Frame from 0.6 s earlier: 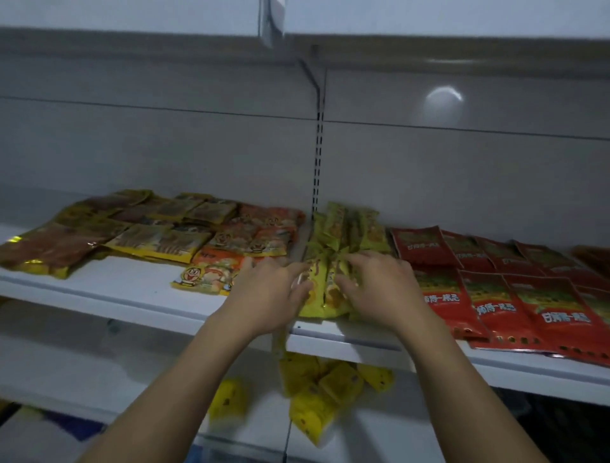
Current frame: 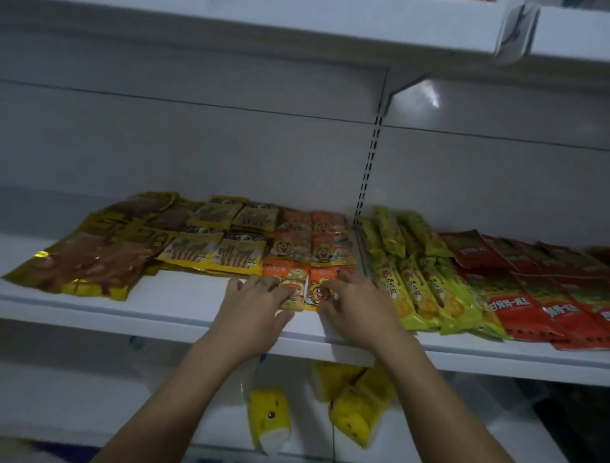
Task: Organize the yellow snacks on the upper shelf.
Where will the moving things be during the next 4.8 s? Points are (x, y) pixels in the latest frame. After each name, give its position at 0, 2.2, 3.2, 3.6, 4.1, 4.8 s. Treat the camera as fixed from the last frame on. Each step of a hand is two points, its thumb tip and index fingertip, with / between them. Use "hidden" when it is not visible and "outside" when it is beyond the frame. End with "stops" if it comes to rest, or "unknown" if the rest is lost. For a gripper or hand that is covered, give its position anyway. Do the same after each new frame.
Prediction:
left hand: (293, 302)/(298, 278) (298, 220)/(303, 209) (220, 218)/(225, 212) (218, 224)/(221, 214) (201, 236)/(217, 219) (192, 265)/(208, 240)
right hand: (322, 298)/(321, 282) (321, 219)/(317, 216) (237, 225)/(248, 226) (234, 232)/(249, 219) (220, 243)/(231, 213) (214, 264)/(220, 247)

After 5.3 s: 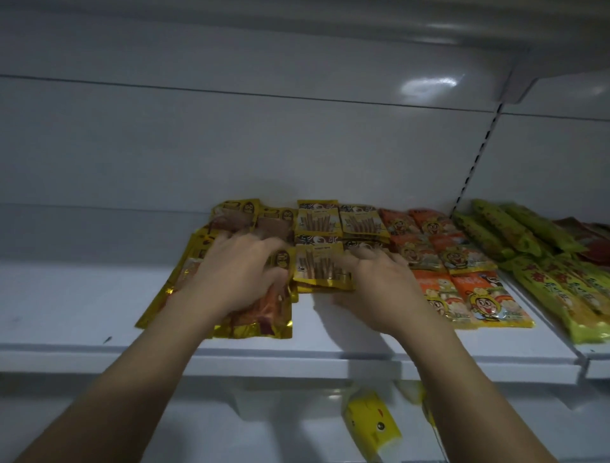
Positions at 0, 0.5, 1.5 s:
gold pouch of red strips: (183, 280) (203, 283) (213, 302)
gold pouch of red strips: (262, 304) (254, 288) (276, 303)
left hand: (292, 264)/(290, 236) (210, 298)/(220, 266) (221, 233)/(231, 213)
right hand: (326, 289)/(324, 245) (236, 306)/(240, 274) (258, 231)/(256, 234)

